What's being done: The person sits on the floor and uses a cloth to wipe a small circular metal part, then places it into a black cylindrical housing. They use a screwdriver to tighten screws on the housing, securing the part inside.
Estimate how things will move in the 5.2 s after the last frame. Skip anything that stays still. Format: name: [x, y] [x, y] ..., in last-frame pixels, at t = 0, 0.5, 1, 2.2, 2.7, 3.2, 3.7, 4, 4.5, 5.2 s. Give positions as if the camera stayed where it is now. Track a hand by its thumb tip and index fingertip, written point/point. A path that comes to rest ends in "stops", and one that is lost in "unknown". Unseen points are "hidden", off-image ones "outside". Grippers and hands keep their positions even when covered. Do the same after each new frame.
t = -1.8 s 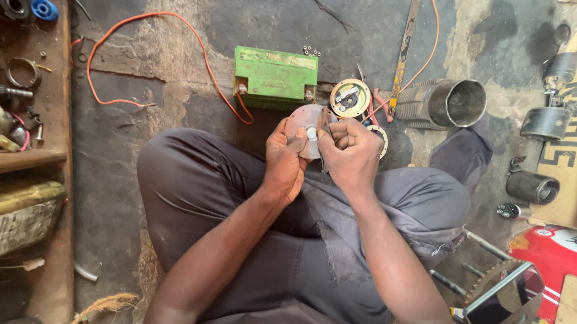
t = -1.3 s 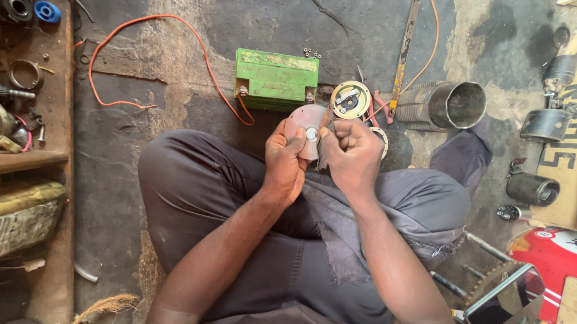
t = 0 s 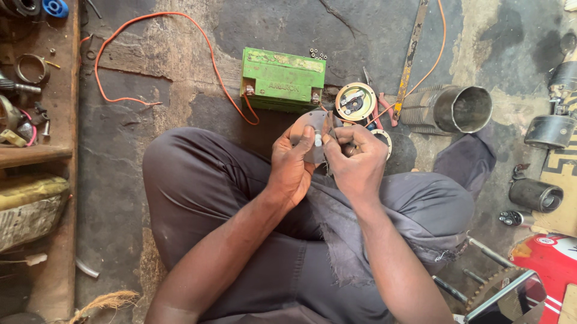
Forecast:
round metal diaphragm disc: [316, 138] [312, 138] [314, 137] [312, 138] [313, 140] [317, 137] [309, 124] [328, 140] [323, 136] [322, 137]
folded piece of sandpaper: [327, 129] [324, 130] [326, 128] [325, 130] [325, 129] [337, 127] [330, 129] [354, 116] [343, 127] [330, 127]
left hand: [308, 129]/[316, 121] [304, 128]/[313, 120] [305, 129]/[313, 120] [302, 123]/[314, 119] [304, 124]/[315, 122] [306, 129]/[319, 118] [296, 122]/[304, 109] [321, 140]/[322, 121] [312, 129]/[319, 118] [313, 135]/[320, 119]
right hand: [328, 137]/[332, 138] [323, 141]/[327, 139] [325, 136]/[330, 132] [322, 142]/[327, 142] [325, 137]/[328, 134] [338, 134]/[339, 130] [333, 135]/[333, 128] [354, 124]/[358, 115] [346, 135]/[345, 132] [335, 136]/[337, 129]

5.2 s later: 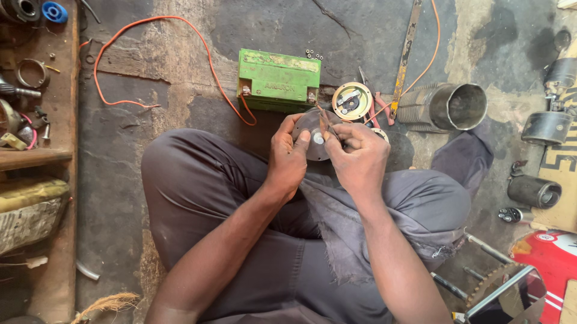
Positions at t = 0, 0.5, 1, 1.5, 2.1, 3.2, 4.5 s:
left hand: [309, 134]/[315, 118] [309, 132]/[314, 115] [307, 132]/[313, 119] [299, 130]/[302, 117] [297, 133]/[300, 120] [306, 135]/[312, 120] [301, 135]/[308, 122]
right hand: [330, 135]/[332, 128] [330, 134]/[333, 131] [325, 141]/[328, 137] [320, 139]/[324, 136] [317, 143]/[324, 140] [327, 131]/[331, 127] [321, 134]/[325, 134]

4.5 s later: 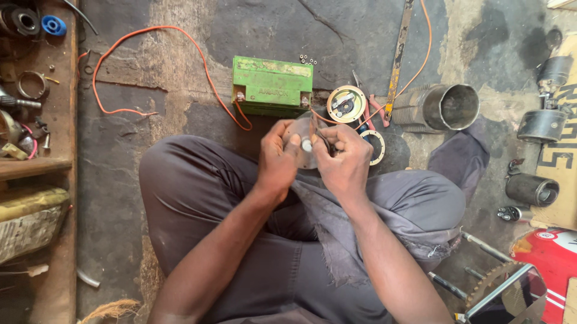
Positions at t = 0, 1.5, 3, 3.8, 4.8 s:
round metal diaphragm disc: [306, 143] [316, 139] [297, 130] [304, 124] [330, 143]
folded piece of sandpaper: [315, 129] [385, 120] [374, 120] stops
grey cloth rag: [353, 232] [353, 232] [363, 248] [390, 216] [400, 216]
left hand: [299, 138]/[305, 126] [303, 132]/[310, 118] [284, 122]/[288, 107] [293, 126]/[294, 101] [319, 161]/[338, 128]
right hand: [318, 136]/[322, 136] [394, 110]/[393, 103] [322, 216]/[325, 202] [314, 169]/[306, 153] [339, 156]/[340, 144]

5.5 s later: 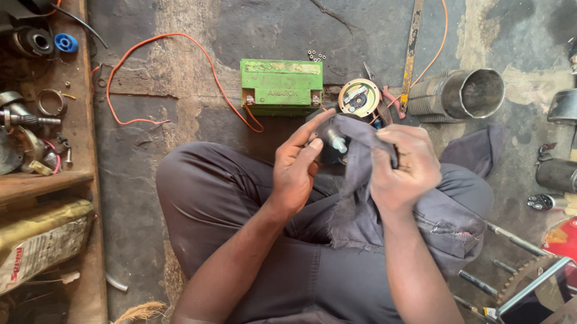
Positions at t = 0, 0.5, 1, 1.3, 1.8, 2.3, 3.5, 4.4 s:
round metal diaphragm disc: [332, 141] [323, 141] [315, 143] [314, 143] [314, 139] [318, 139] [314, 134] [312, 135]
grey cloth rag: [383, 202] [407, 212] [408, 215] [409, 215] [408, 215] [400, 213] [365, 198] [394, 211]
left hand: [321, 144]/[335, 114] [316, 134]/[314, 112] [312, 137]/[303, 115] [308, 137]/[304, 118] [308, 139]/[302, 114] [297, 122]/[319, 113] [289, 121]/[295, 107] [291, 122]/[296, 105]
right hand: [377, 141]/[386, 134] [348, 149]/[329, 133] [331, 161]/[326, 147] [327, 163]/[325, 150] [328, 160]/[326, 147] [339, 151]/[334, 137] [380, 148]/[371, 130] [343, 160]/[328, 146]

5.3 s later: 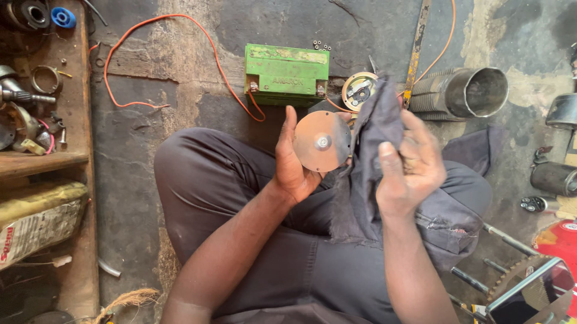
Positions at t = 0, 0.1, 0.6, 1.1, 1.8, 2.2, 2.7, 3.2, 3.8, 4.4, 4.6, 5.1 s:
round metal diaphragm disc: [322, 141] [320, 140] [310, 132] [315, 138] hidden hidden [320, 142] [310, 135] [327, 157] [419, 105] [393, 135] [389, 141]
grey cloth rag: [374, 184] [370, 185] [408, 209] [409, 209] [409, 210] [409, 209] [409, 212] [399, 211] [395, 243] stops
left hand: [286, 104]/[347, 113] [283, 104]/[338, 109] [261, 110]/[330, 103] [273, 111]/[340, 117] [286, 124]/[337, 120] [277, 122]/[339, 122] [265, 113]/[345, 125] [255, 102]/[334, 108] [290, 116]/[349, 120] [336, 130]/[338, 122] [342, 141]/[339, 130] [331, 138]/[335, 126]
right hand: [382, 146]/[408, 116] [373, 147]/[397, 115] [325, 172]/[322, 147] [365, 146]/[357, 126] [310, 161]/[322, 132] [312, 162]/[320, 133] [323, 166]/[318, 159] [433, 139]/[432, 137] [339, 194]/[352, 152] [437, 99]/[425, 87] [406, 117]/[388, 85] [398, 123]/[389, 115]

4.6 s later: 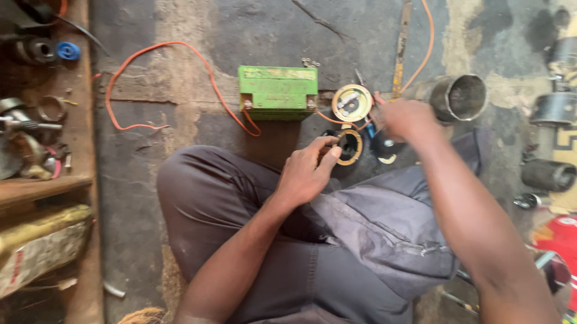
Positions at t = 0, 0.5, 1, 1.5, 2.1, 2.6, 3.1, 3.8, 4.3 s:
round metal diaphragm disc: [386, 144] [383, 150] [385, 160] stops
black plastic horn housing: [345, 146] [346, 149] [346, 150] [347, 150] [350, 171] [338, 163] [314, 134] [315, 135] [308, 136]
tan gasket ring: [347, 146] [347, 146] [347, 146] [348, 150] [353, 173] [342, 168] [322, 137] [323, 142] [330, 145]
left hand: [336, 151]/[333, 141] [326, 149]/[329, 137] [325, 149]/[327, 137] [325, 149]/[327, 137] [323, 147]/[322, 135] [306, 134]/[345, 134] [269, 130]/[309, 104] [288, 132]/[312, 106] [277, 122]/[305, 105]
right hand: [397, 127]/[377, 98] [390, 133]/[381, 126] [360, 149]/[351, 134] [352, 149]/[342, 123] [358, 159]/[358, 150] [352, 151]/[350, 144] [304, 178]/[312, 157] [308, 175]/[315, 165] [321, 177]/[322, 168]

